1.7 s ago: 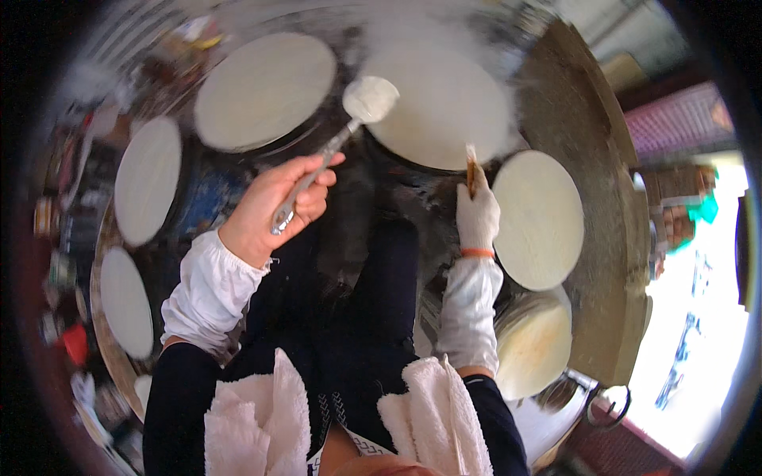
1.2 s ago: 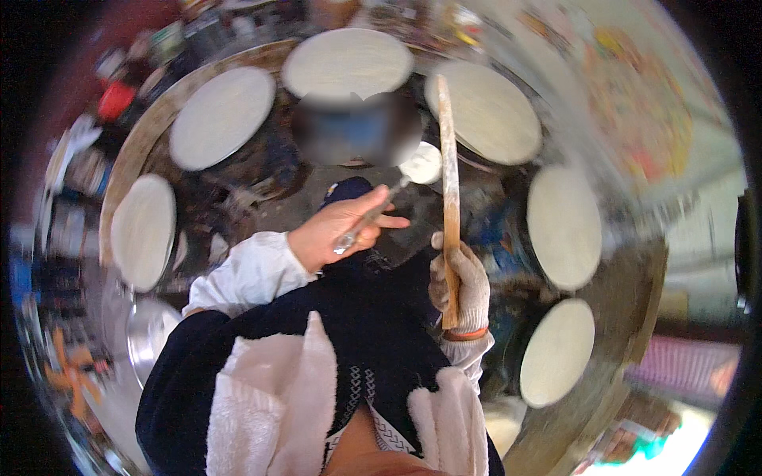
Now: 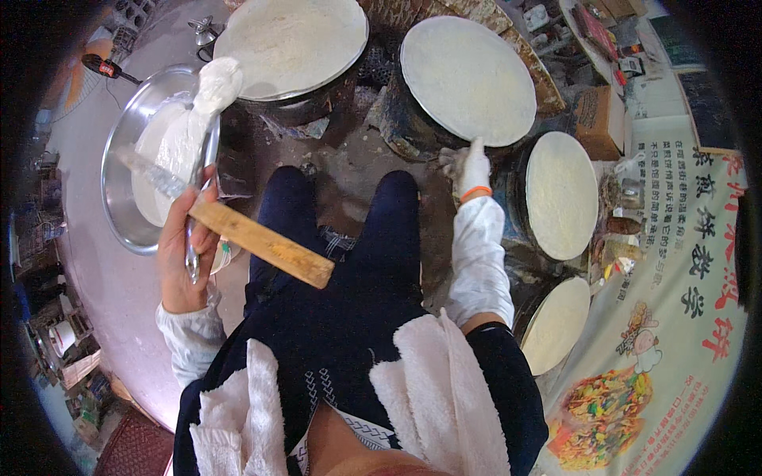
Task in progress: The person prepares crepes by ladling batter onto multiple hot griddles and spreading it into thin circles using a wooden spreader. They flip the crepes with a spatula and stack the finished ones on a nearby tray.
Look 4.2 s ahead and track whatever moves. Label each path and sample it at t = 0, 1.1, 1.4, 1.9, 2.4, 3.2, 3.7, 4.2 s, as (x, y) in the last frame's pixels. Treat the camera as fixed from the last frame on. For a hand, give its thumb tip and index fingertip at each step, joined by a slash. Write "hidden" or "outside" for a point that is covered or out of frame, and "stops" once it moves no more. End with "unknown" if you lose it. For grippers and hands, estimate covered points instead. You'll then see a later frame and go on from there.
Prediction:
metal ladle: (207, 140) (162, 159) (161, 163) (160, 169) (258, 124) (408, 275) (416, 291) (370, 248)
long wooden spreader: (224, 220) (185, 206) (184, 212) (182, 212) (255, 182) (352, 253) (357, 266) (321, 271)
large cooked crepe: (292, 43) (292, 43) (292, 43) (275, 39) (504, 145) outside (240, 431) (284, 453)
left hand: (185, 194)/(208, 172) (152, 191)/(173, 175) (152, 198)/(172, 184) (154, 199)/(173, 185) (242, 166)/(263, 157) (375, 253)/(396, 252) (387, 272)/(405, 268) (325, 250)/(344, 256)
right hand: (479, 139)/(454, 147) (438, 129)/(444, 135) (337, 79)/(346, 71) (292, 76)/(290, 71) (584, 245)/(588, 237) (218, 472)/(221, 470) (214, 402)/(211, 398) (351, 349)/(347, 344)

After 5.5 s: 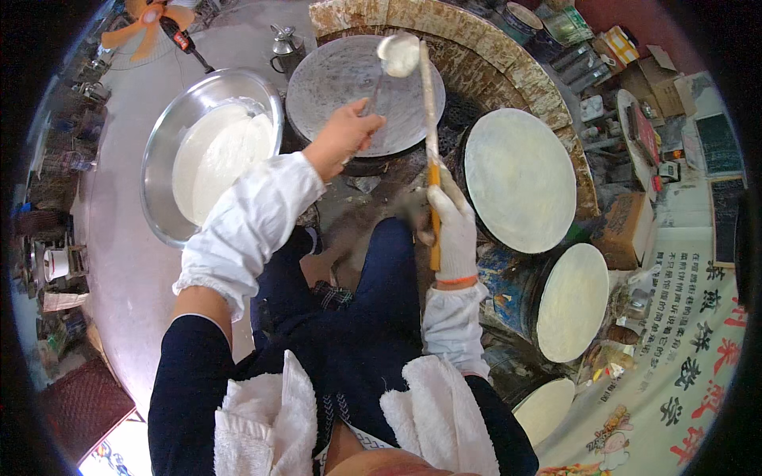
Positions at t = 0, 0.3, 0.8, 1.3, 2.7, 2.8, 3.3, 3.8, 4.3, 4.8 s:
metal ladle: (380, 83) (373, 71) (282, 24) (240, 201) (246, 210) stops
long wooden spreader: (432, 155) (433, 136) (405, 117) (434, 117) (370, 73) (339, 85) (347, 94) (339, 94) (353, 125) (320, 163)
left hand: (383, 117)/(382, 115) (348, 111)/(345, 87) (297, 47)/(295, 53) (257, 249)/(258, 263) (267, 254)/(271, 251) stops
right hand: (434, 192)/(436, 167) (417, 156)/(428, 139) (390, 129)/(397, 119) (422, 159)/(439, 142) (384, 97)/(389, 92) (363, 114)/(368, 104) (383, 125)/(383, 113) (375, 117)/(373, 105) (396, 167)/(395, 157) (311, 209)/(314, 199)

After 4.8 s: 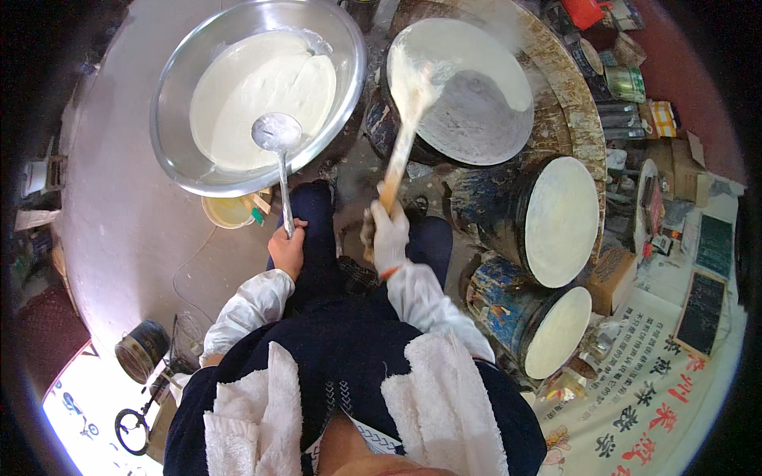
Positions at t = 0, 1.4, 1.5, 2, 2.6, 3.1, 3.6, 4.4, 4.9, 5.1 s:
metal ladle: (282, 170) (292, 167) (301, 166) (312, 163) (311, 161) (305, 163) (306, 163) (318, 155) (357, 135) (373, 109)
long wooden spreader: (401, 152) (453, 172) (409, 162) (454, 187) (510, 157) (522, 125) (487, 129) (502, 145) (459, 158) (503, 142)
left hand: (298, 229)/(302, 226) (307, 223)/(309, 221) (313, 222)/(313, 220) (321, 221)/(321, 220) (316, 222)/(316, 220) (313, 224)/(312, 221) (315, 225)/(315, 221) (321, 223)/(326, 230) (334, 183)/(347, 176) (357, 141)/(367, 141)
right hand: (379, 199)/(380, 187) (444, 204)/(439, 198) (421, 215)/(427, 200) (461, 235)/(465, 218) (496, 197)/(502, 183) (504, 164)/(515, 153) (483, 161)/(491, 149) (482, 162)/(494, 149) (455, 177)/(468, 159) (480, 152)/(489, 144)

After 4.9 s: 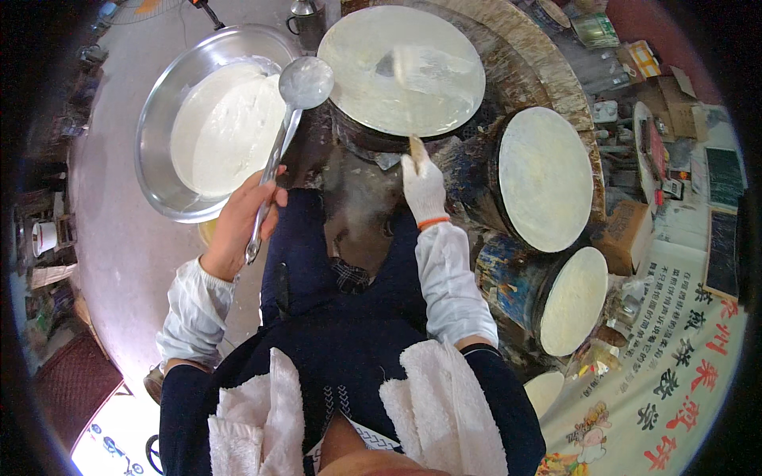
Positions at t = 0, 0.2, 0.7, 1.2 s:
metal ladle: (283, 133) (295, 106) (346, 79) (315, 100)
long wooden spreader: (413, 133) (459, 107) (427, 132) (419, 107)
left hand: (269, 180)/(287, 173) (283, 139)/(299, 137) (347, 100)/(349, 114) (300, 110)/(327, 112)
right hand: (413, 153)/(424, 133) (437, 123)/(447, 113) (418, 162)/(424, 144) (405, 124)/(412, 127)

